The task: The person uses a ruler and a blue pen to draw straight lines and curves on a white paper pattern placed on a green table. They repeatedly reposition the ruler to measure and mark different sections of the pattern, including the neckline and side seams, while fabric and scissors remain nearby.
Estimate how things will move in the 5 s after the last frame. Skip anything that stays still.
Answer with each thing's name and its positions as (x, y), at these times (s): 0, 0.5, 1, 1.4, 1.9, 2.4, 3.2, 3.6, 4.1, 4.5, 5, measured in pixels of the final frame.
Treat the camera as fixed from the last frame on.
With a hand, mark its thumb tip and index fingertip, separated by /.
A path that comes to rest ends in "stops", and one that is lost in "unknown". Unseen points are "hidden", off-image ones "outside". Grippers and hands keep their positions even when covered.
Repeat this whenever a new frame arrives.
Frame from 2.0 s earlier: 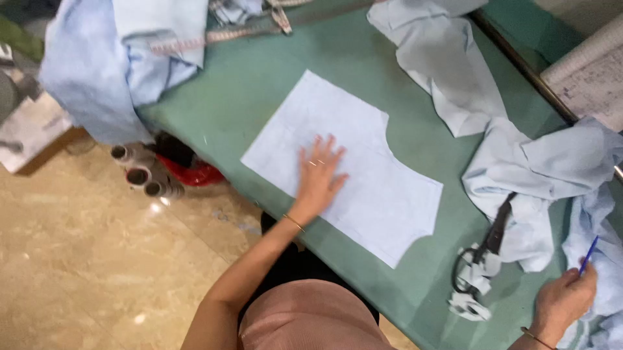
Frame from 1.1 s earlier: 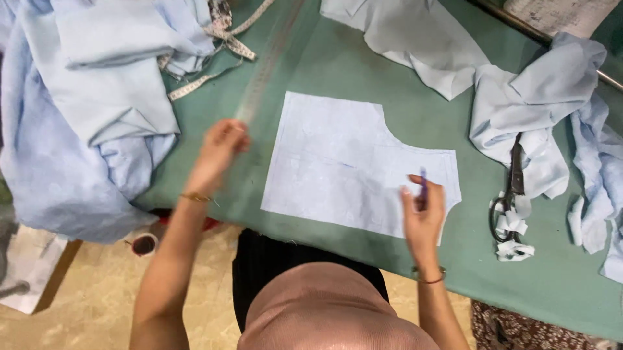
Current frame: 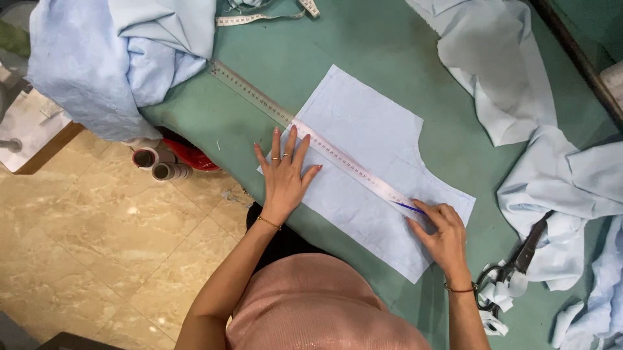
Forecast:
blue pen: (411, 208) (410, 204) (411, 204) (411, 202) (438, 118) (420, 198) (347, 150) (326, 181) stops
sheer light blue lace bodice piece: (365, 170) (365, 170) (365, 170) (365, 170) (369, 169) (373, 174) (357, 191) stops
left hand: (319, 167)/(306, 136) (319, 163)/(306, 135) (320, 158)/(306, 136) (328, 156)/(307, 136) (334, 154)/(305, 140) (340, 157)/(307, 134) (326, 163)/(324, 142) (327, 165)/(320, 142) (298, 131)/(299, 113) (321, 149)/(313, 128) (320, 151)/(312, 130)
right hand: (409, 220)/(415, 200) (409, 219)/(416, 199) (408, 217)/(416, 201) (408, 216)/(416, 200) (425, 124)/(433, 121) (389, 206)/(386, 199) (345, 139)/(339, 135) (333, 161)/(333, 139) stops

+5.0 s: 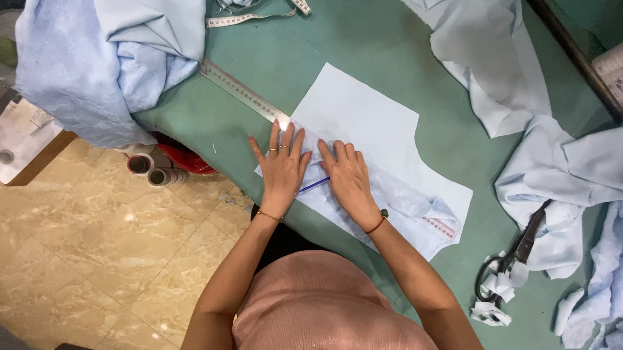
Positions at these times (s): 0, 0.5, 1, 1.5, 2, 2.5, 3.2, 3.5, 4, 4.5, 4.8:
long clear ruler: (313, 142) (313, 143) (315, 145) (313, 145) (312, 149) (313, 147) (315, 146) (320, 146) (327, 144) stops
blue pen: (316, 184) (317, 183) (329, 128) (323, 128) (322, 128) (315, 125) (361, 138) (383, 177) (390, 193) (392, 217) (392, 216)
sheer light blue lace bodice piece: (350, 190) (350, 191) (342, 195) (341, 195) (340, 200) (341, 198) (344, 196) (348, 189) stops
left hand: (309, 153)/(301, 132) (309, 153)/(301, 131) (308, 155)/(301, 133) (307, 158)/(300, 134) (309, 157)/(300, 136) (309, 157)/(300, 135) (310, 156)/(302, 133) (308, 154)/(301, 131) (306, 152)/(299, 129) (315, 197)/(317, 185) (309, 190)/(314, 181)
right hand: (322, 164)/(321, 140) (322, 163)/(321, 140) (339, 138)/(347, 131) (321, 132)/(312, 124) (324, 125)/(323, 127) (315, 121)/(316, 125) (358, 136)/(353, 133) (359, 181)/(361, 161) (360, 198)/(367, 171) (362, 227)/(365, 208) (365, 225)/(366, 208)

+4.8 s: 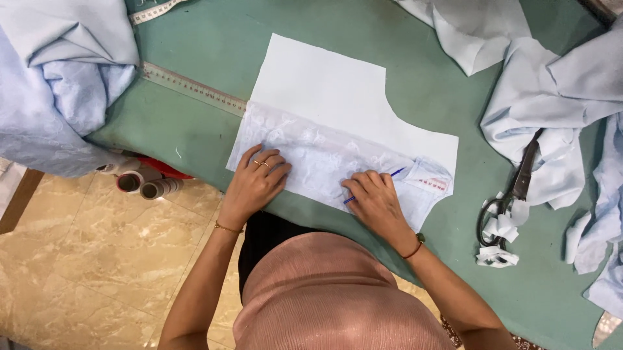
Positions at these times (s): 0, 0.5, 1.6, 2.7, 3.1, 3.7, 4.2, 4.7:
long clear ruler: (290, 124) (301, 133) (299, 130) (306, 135) (307, 133) (305, 133) (298, 124) (298, 124)
blue pen: (374, 186) (383, 176) (391, 157) (388, 161) (387, 161) (385, 167) (387, 169) (386, 172)
sheer light blue lace bodice piece: (326, 167) (332, 161) (339, 138) (346, 138) (346, 137) (346, 135) (337, 166) (339, 169)
left hand: (284, 177)/(286, 167) (303, 119)/(305, 113) (316, 88)/(317, 70) (350, 72)/(350, 58) (351, 70)/(349, 65) (343, 73)/(341, 71) (335, 136)/(334, 123) (326, 150)/(330, 143)
right hand: (349, 201)/(345, 183) (355, 185)/(357, 157) (358, 166)/(361, 148) (357, 169)/(360, 151) (357, 168)/(360, 151) (357, 168)/(360, 147) (358, 178)/(363, 172) (360, 177)/(363, 178)

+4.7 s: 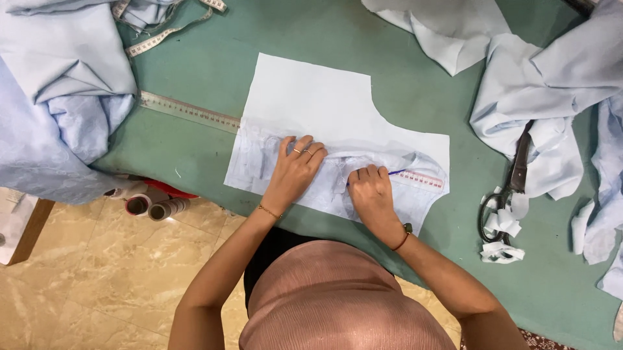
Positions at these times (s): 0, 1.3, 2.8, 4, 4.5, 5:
long clear ruler: (290, 138) (290, 138) (290, 138) (290, 138) (290, 138) (302, 130)
blue pen: (381, 176) (357, 135) (365, 176) (320, 188) (357, 106) (332, 150)
sheer light blue lace bodice piece: (333, 177) (334, 181) (333, 174) (334, 168) (331, 151) (335, 154)
left hand: (318, 160)/(322, 153) (314, 171)/(324, 153) (309, 181)/(309, 169) (253, 153)/(244, 155) (257, 92)/(258, 96) (263, 137)/(261, 120)
right hand: (356, 183)/(358, 184) (351, 130)/(352, 137) (358, 180)/(359, 161) (312, 193)/(311, 180) (347, 107)/(348, 86) (320, 156)/(334, 142)

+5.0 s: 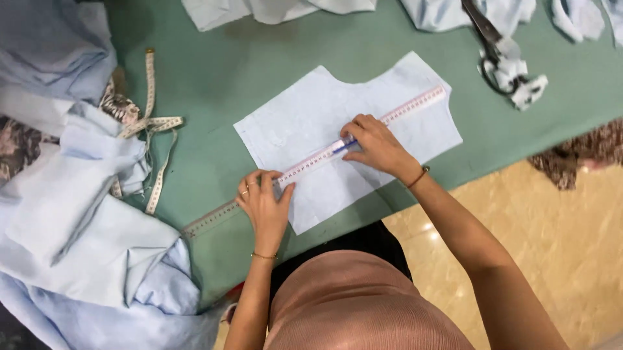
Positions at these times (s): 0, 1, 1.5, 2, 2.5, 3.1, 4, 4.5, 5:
long clear ruler: (319, 157) (362, 184) (368, 185) (367, 191) (375, 203) (373, 192) (370, 185) stops
blue pen: (350, 145) (386, 229) (427, 197) (429, 103) (373, 177) (360, 158) (354, 173) (357, 174) (392, 145)
sheer light blue lace bodice piece: (346, 141) (346, 141) (346, 141) (353, 145) (309, 148) (308, 148) (304, 149) (299, 147) (299, 144)
left hand: (294, 185)/(281, 176) (351, 169)/(337, 137) (357, 178)/(342, 139) (357, 181)/(340, 145) (354, 184)/(341, 154) (340, 186)/(331, 161) (329, 197)/(325, 175) (337, 153)/(348, 137) (345, 159)/(347, 142)
right hand: (346, 158)/(346, 138) (377, 225)/(375, 227) (426, 189)/(428, 190) (423, 106)/(439, 83) (353, 178)/(341, 167) (359, 161)/(358, 144) (354, 171)/(348, 150) (353, 174)/(348, 152) (389, 133)/(372, 135)

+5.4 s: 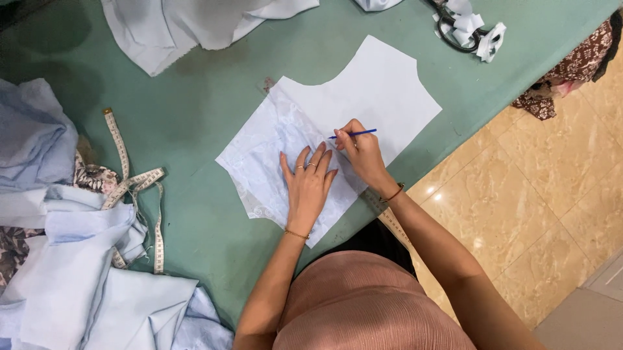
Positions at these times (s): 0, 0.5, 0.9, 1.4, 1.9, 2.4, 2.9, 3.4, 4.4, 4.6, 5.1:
long clear ruler: (359, 182) (359, 181) (360, 182) (363, 180) (375, 196) (449, 250) (381, 138) (334, 156) stops
blue pen: (352, 134) (350, 135) (356, 135) (402, 210) (425, 236) (505, 267) (472, 200) (440, 151) (385, 111) stops
sheer light blue lace bodice piece: (282, 160) (283, 160) (283, 161) (287, 158) (293, 163) (283, 177) (172, 255) (159, 282) (192, 280) stops
left hand: (335, 171)/(329, 152) (336, 172)/(330, 152) (336, 173)/(330, 152) (332, 169)/(326, 150) (281, 172)/(256, 156) (247, 196)/(224, 185) (73, 333)/(53, 330) (126, 347)/outside (315, 227)/(286, 221) stops
right hand: (338, 131)/(340, 137) (335, 133)/(339, 138) (342, 131)/(345, 138) (397, 211)/(405, 203) (418, 226)/(415, 227) (496, 251)/(499, 259) (456, 195)/(458, 197) (424, 157)/(423, 139) (381, 124)/(365, 109) stops

